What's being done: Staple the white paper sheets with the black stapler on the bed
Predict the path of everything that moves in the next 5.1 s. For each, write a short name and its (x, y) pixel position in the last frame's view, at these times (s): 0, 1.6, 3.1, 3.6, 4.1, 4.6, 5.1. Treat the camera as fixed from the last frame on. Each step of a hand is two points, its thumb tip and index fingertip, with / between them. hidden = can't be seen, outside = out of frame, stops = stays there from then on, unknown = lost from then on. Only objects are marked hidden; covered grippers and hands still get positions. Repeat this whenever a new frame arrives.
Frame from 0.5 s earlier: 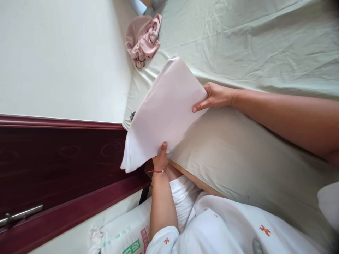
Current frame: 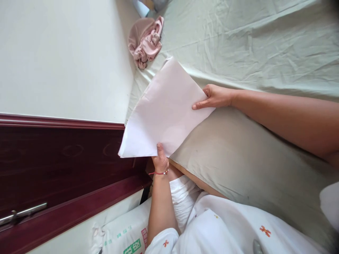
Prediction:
stack of white paper sheets: (167, 113) (210, 142) (207, 138) (209, 135) (210, 135) (215, 141) (203, 158)
right hand: (192, 111)/(194, 108) (196, 109)/(196, 112) (201, 103)/(201, 107) (201, 104)/(200, 107) (201, 103)/(202, 107) (200, 108)/(205, 111) (201, 123)/(205, 126)

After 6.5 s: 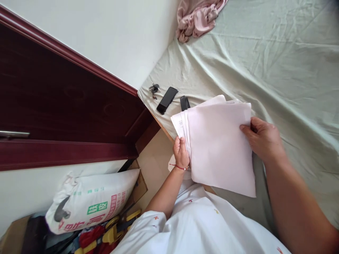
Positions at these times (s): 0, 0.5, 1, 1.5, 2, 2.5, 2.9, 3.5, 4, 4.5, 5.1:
stack of white paper sheets: (219, 146) (220, 146) (219, 145) (219, 146) (220, 145) (220, 146) (220, 146) (189, 120) (203, 102) (215, 105) (203, 112)
left hand: (182, 137)/(186, 140) (186, 138)/(189, 140) (185, 137)/(189, 140) (186, 138)/(189, 141) (186, 137)/(188, 144) (187, 138)/(187, 146) (192, 138)/(189, 145) (166, 124)/(164, 123) (181, 119)/(175, 113) (178, 127)/(171, 117) (182, 132)/(175, 121)
right hand: (242, 128)/(247, 132) (242, 128)/(246, 133) (242, 124)/(239, 122) (239, 126)/(236, 125) (245, 122)/(244, 122) (243, 123)/(241, 123) (243, 123)/(243, 123) (235, 125)/(238, 132) (239, 126)/(230, 119) (248, 125)/(246, 122) (239, 130)/(237, 134)

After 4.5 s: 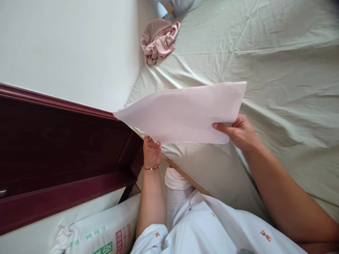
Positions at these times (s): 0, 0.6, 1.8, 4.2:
stack of white paper sheets: (185, 114) (178, 123) (184, 133) (182, 121)
left hand: (160, 141)/(153, 134) (166, 145)/(159, 136) (170, 143)/(167, 139) (161, 143)/(160, 138)
right hand: (212, 126)/(212, 122) (207, 131)/(207, 135) (207, 131)/(210, 132) (211, 128)/(214, 129)

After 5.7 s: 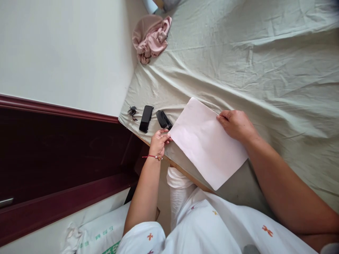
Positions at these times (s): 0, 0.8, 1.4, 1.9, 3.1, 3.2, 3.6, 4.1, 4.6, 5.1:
stack of white paper sheets: (208, 142) (205, 138) (205, 137) (205, 137) (197, 136) (198, 139) (203, 138) (204, 140) (204, 139) (202, 132)
left hand: (172, 134)/(167, 131) (163, 128)/(161, 122) (166, 127)/(161, 120) (166, 127)/(167, 122) (177, 144)/(178, 141) unknown
right hand: (219, 117)/(219, 125) (219, 117)/(217, 124) (219, 117)/(216, 122) (219, 117)/(217, 121) (217, 114)/(217, 121) (214, 117)/(214, 123) (215, 119)/(215, 123) (214, 123)/(218, 127) (215, 122)/(215, 124) (215, 120)/(217, 122)

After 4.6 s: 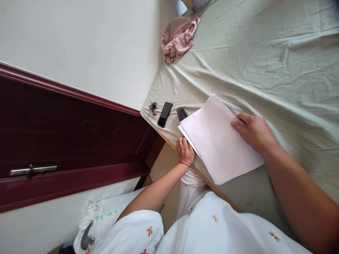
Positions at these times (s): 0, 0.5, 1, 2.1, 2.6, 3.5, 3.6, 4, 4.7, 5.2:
stack of white paper sheets: (220, 140) (218, 132) (220, 141) (218, 143) (218, 144) (218, 144) (218, 144) (216, 145) (217, 141) (216, 145)
left hand: (188, 141)/(189, 141) (183, 139)/(189, 139) (190, 141)/(189, 140) (186, 143)/(183, 140) (187, 144)/(188, 146) (189, 143)/(178, 139) (189, 143)/(182, 139) (188, 143)/(187, 139) stops

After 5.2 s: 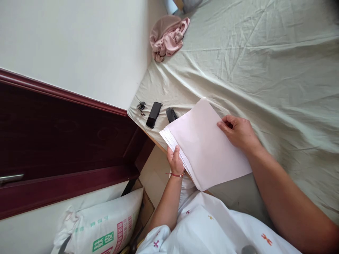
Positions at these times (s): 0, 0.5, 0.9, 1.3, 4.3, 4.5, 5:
stack of white paper sheets: (206, 146) (205, 146) (206, 146) (177, 135) (185, 131) (183, 128) (176, 148)
left hand: (177, 145)/(176, 139) (181, 145)/(177, 141) (182, 145)/(180, 142) (160, 140)/(155, 138) (171, 146)/(170, 141) (160, 143)/(161, 138) (149, 147)/(150, 149)
right hand: (219, 124)/(220, 128) (219, 124)/(221, 129) (220, 125)/(221, 125) (214, 124)/(221, 131) (209, 140)/(211, 138) (210, 137)/(212, 136) (222, 115)/(222, 108)

